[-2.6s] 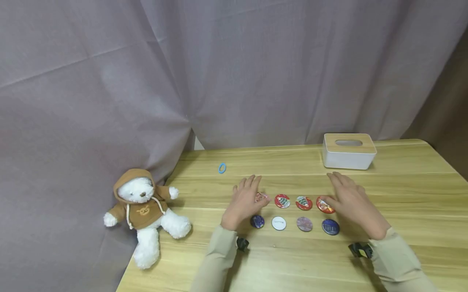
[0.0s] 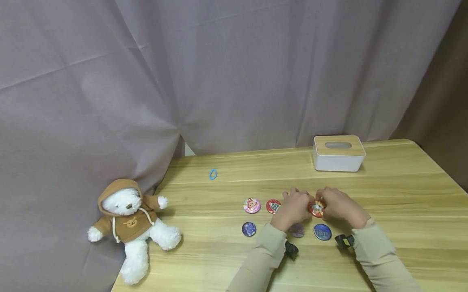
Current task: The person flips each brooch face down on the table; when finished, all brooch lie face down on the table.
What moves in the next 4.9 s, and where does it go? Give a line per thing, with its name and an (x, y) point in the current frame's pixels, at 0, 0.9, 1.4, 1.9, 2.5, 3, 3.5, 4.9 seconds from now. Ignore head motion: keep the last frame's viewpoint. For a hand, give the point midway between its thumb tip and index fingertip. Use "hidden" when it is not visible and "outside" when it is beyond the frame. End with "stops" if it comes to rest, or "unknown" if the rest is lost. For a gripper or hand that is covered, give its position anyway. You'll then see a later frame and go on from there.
left hand: (318, 211) (321, 209) (322, 203) (319, 203) (319, 210) (317, 209) (301, 201) (296, 207)
right hand: (329, 209) (332, 209) (334, 206) (334, 209) (334, 206) (329, 204) (313, 197) (305, 207)

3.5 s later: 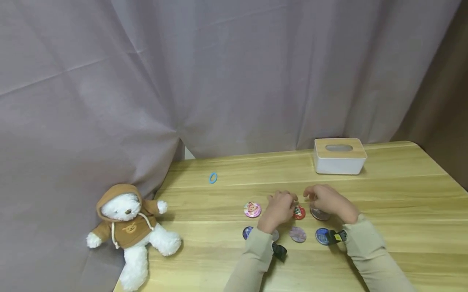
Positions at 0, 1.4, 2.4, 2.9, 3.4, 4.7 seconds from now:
left hand: (302, 205) (298, 211) (299, 205) (301, 210) (300, 211) (276, 212)
right hand: (315, 200) (306, 211) (311, 208) (310, 208) (308, 207) (288, 210)

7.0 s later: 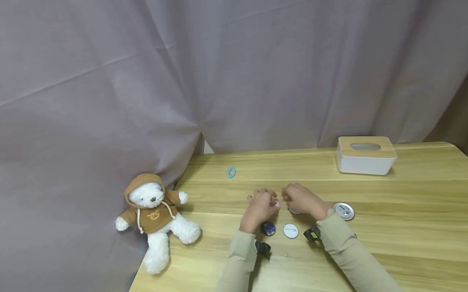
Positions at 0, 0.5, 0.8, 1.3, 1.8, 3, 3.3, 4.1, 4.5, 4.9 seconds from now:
pink cartoon brooch: (275, 205) (271, 206) (271, 206) (270, 200) (269, 198) (273, 203) stops
left hand: (284, 202) (274, 208) (273, 208) (272, 202) (273, 199) (275, 204) (275, 208) (274, 203) (273, 204) (268, 213)
right hand: (293, 200) (286, 207) (284, 206) (281, 200) (284, 197) (285, 202) (286, 203) (285, 203) (283, 204) (284, 217)

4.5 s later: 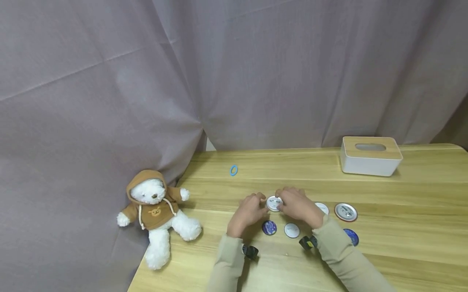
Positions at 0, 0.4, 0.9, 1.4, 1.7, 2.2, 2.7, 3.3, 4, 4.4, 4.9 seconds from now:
left hand: (275, 203) (269, 212) (270, 226) (271, 228) (271, 222) (271, 222) (274, 226) (282, 221) (293, 229) stops
right hand: (285, 204) (285, 216) (283, 229) (283, 228) (281, 223) (280, 221) (284, 225) (292, 222) (306, 231) stops

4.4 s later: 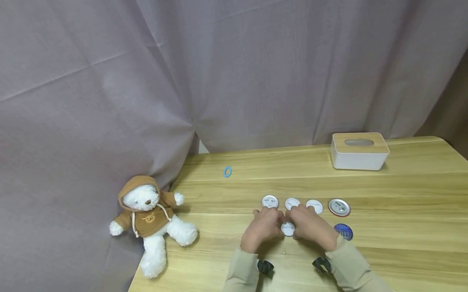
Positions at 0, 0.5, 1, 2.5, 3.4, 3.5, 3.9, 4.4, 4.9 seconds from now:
left hand: (291, 229) (290, 230) (302, 226) (317, 224) (316, 230) (315, 231) (323, 228) (338, 230) (343, 234)
right hand: (302, 229) (302, 228) (318, 227) (329, 226) (328, 228) (328, 227) (331, 223) (344, 225) (355, 236)

